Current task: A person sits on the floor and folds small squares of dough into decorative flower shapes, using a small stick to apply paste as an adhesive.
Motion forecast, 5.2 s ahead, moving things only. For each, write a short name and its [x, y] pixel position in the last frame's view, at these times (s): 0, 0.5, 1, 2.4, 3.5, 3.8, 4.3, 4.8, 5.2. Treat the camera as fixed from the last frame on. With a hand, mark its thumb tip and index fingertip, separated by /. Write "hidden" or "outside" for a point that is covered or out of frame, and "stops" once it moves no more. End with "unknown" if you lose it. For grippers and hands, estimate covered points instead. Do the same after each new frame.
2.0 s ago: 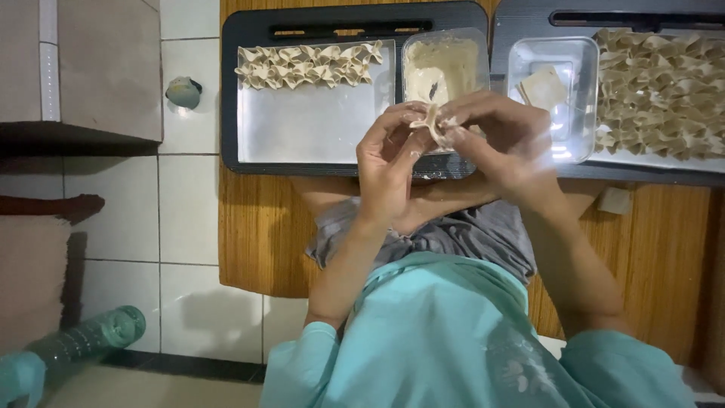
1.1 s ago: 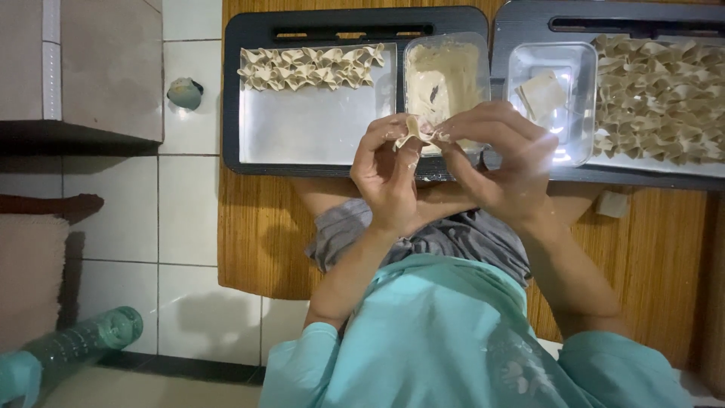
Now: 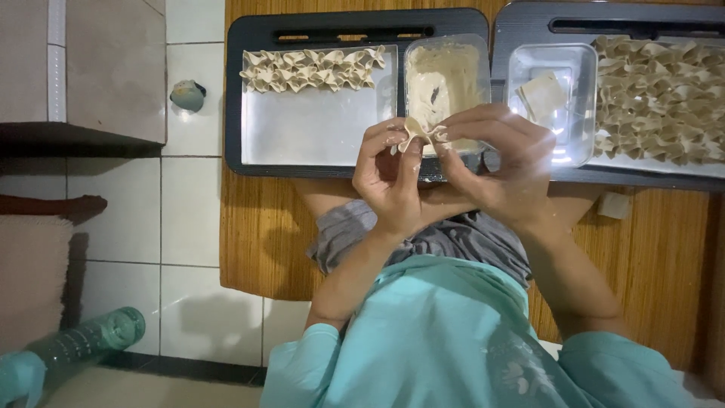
folded dough flower: [424, 136] [426, 148] [422, 153] [438, 184] [441, 155] [442, 168] [435, 152] [435, 150] [438, 159]
left hand: [420, 140]/[408, 139] [400, 151]/[400, 123] [409, 150]/[415, 141] [428, 188]/[428, 176] [434, 166]/[404, 152] [442, 170]/[402, 152] [432, 156]/[398, 145] [426, 158]/[393, 140] [428, 163]/[399, 150]
right hand: [440, 147]/[444, 137] [443, 151]/[446, 138] [452, 170]/[446, 152] [442, 190]/[449, 175] [453, 159]/[453, 146] [446, 171]/[452, 162] [448, 159]/[459, 133] [441, 153]/[451, 141] [444, 156]/[445, 151]

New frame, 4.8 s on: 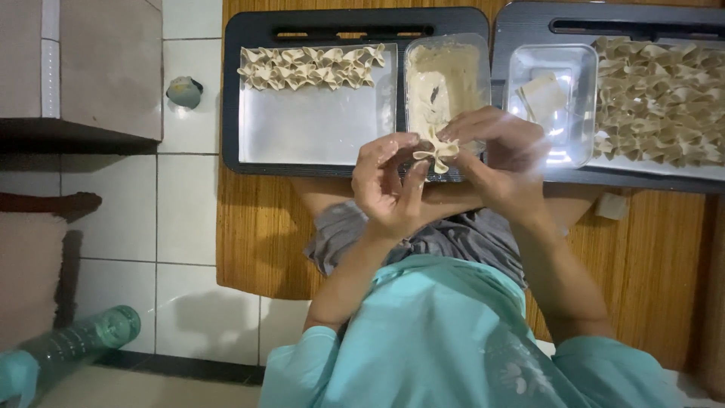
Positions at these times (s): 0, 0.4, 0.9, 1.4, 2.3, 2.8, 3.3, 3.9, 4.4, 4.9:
folded dough flower: [437, 151] [440, 160] [426, 153] [432, 148] [421, 131] [415, 150] [385, 147] [370, 95] [378, 74] [384, 76]
left hand: [428, 158]/[396, 140] [430, 163]/[401, 150] [423, 158]/[402, 151] [424, 151]/[389, 131] [407, 155]/[373, 137] [403, 152]/[365, 131] [374, 152]/[345, 143] [361, 141]/[335, 121] [356, 141]/[346, 122] [358, 143]/[348, 125]
right hand: [443, 153]/[453, 142] [445, 156]/[447, 151] [441, 159]/[451, 121] [438, 152]/[443, 140] [422, 144]/[427, 129] [416, 147]/[415, 140] [393, 142]/[394, 127] [372, 102]/[370, 92] [388, 61]/[383, 61] [400, 66]/[393, 64]

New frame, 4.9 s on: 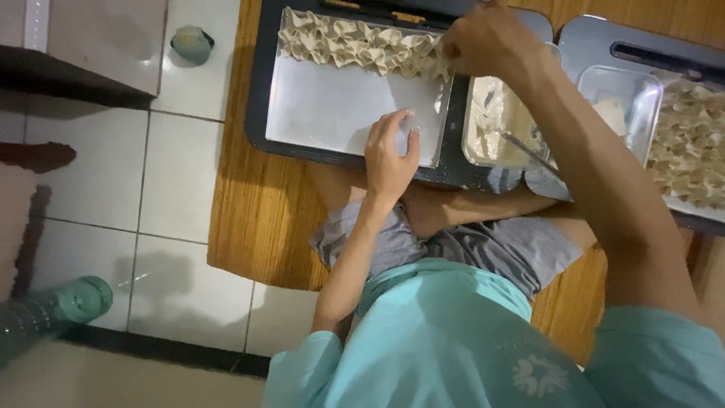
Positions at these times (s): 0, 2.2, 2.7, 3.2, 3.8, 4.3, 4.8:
left hand: [414, 133]/[410, 113] [410, 119]/[404, 105] [404, 121]/[401, 107] [403, 122]/[401, 105] [405, 128]/[404, 106] [471, 127]/[482, 101] [499, 142]/[506, 125]

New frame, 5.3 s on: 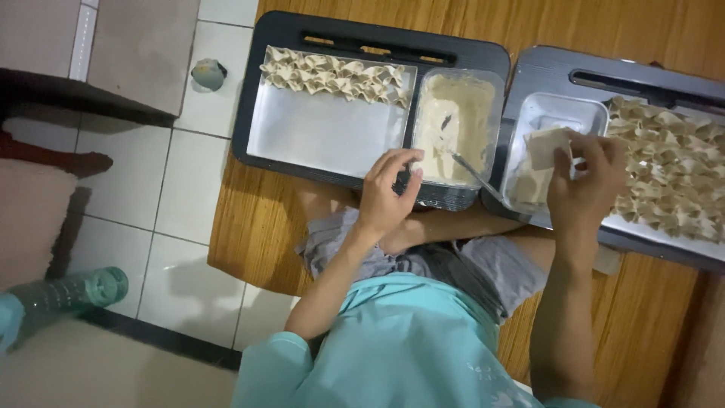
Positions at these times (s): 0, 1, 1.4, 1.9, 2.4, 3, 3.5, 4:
left hand: [418, 174]/[421, 154] [395, 134]/[409, 97] [401, 132]/[405, 102] [398, 135]/[402, 108] [393, 142]/[397, 120] [405, 141]/[407, 122] [406, 106]/[412, 88] [408, 103]/[411, 90]
right hand: [561, 152]/[567, 134] [536, 151]/[551, 133] [542, 144]/[548, 130] [536, 143]/[550, 131] [538, 150]/[556, 145] [559, 170]/[565, 143] [554, 172]/[562, 139] [545, 175]/[561, 138]

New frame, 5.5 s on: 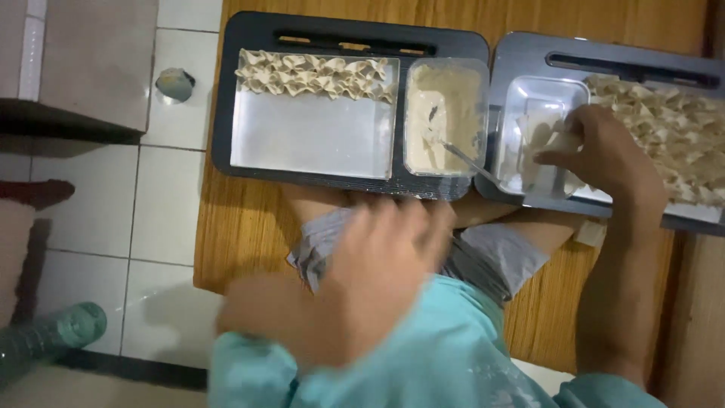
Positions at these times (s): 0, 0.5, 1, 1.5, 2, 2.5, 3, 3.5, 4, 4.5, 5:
flat dough square: [552, 134] [555, 128] [546, 119] [385, 153] [391, 161] [388, 162] [391, 164] [394, 162] [393, 162] [417, 154] [421, 148]
metal fork: [469, 162] [469, 162] [469, 162] [469, 162] [469, 165] [459, 131] [497, 96] [477, 108] [494, 124] [580, 116] [512, 154]
left hand: [404, 237]/[437, 192] [472, 321]/[479, 304] [477, 212]/[467, 203] [380, 142]/[388, 117] [394, 158]/[392, 129] [393, 160]/[387, 133] [396, 167]/[390, 136] [399, 168]/[393, 134] [399, 167]/[391, 132] [403, 145]/[417, 118] [406, 140]/[421, 110]
right hand: [543, 162]/[571, 136] [572, 139]/[576, 126] [553, 130]/[574, 114] [481, 173]/[492, 149] [483, 180]/[483, 167] [477, 131]/[470, 135] [514, 99]/[508, 91] [498, 105]/[489, 105] [524, 113]/[512, 115] [649, 125]/[642, 130] [555, 159]/[546, 154]

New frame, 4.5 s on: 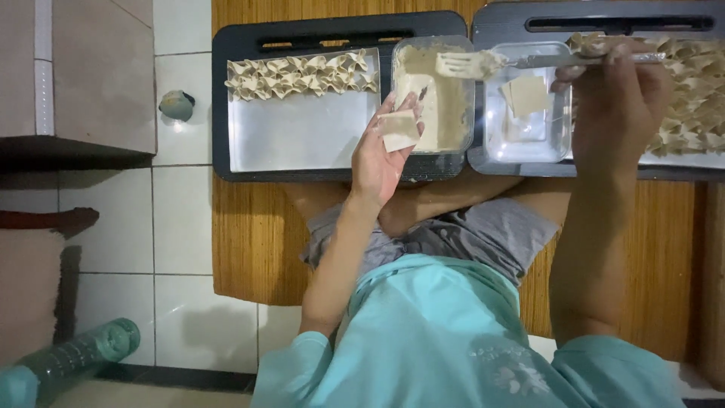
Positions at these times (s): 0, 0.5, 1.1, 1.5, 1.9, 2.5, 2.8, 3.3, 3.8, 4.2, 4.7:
flat dough square: [399, 130] [400, 123] [411, 120] [415, 119] [412, 125] [405, 130] [400, 129] [384, 127] [406, 136] [409, 144] [416, 148]
metal fork: [548, 61] [481, 109] [515, 100] [507, 116] [524, 114] [549, 112] [555, 110] [461, 118] [433, 118] stops
left hand: [382, 123]/[394, 95] [382, 117]/[395, 85] [394, 125]/[403, 98] [395, 122]/[406, 98] [393, 128]/[402, 100] [384, 138]/[397, 105] [379, 139]/[390, 105] [384, 155]/[365, 104] [409, 162]/[387, 122] [415, 167]/[391, 138] [422, 162]/[390, 151]
right hand: [618, 56]/[614, 63] [524, 107]/[514, 103] [561, 104]/[552, 96] [569, 122]/[558, 113] [601, 123]/[586, 117] [647, 116]/[625, 117] [636, 111]/[628, 116] [478, 129]/[474, 124] [425, 163]/[427, 142] [425, 155]/[430, 147] [430, 162]/[449, 144]

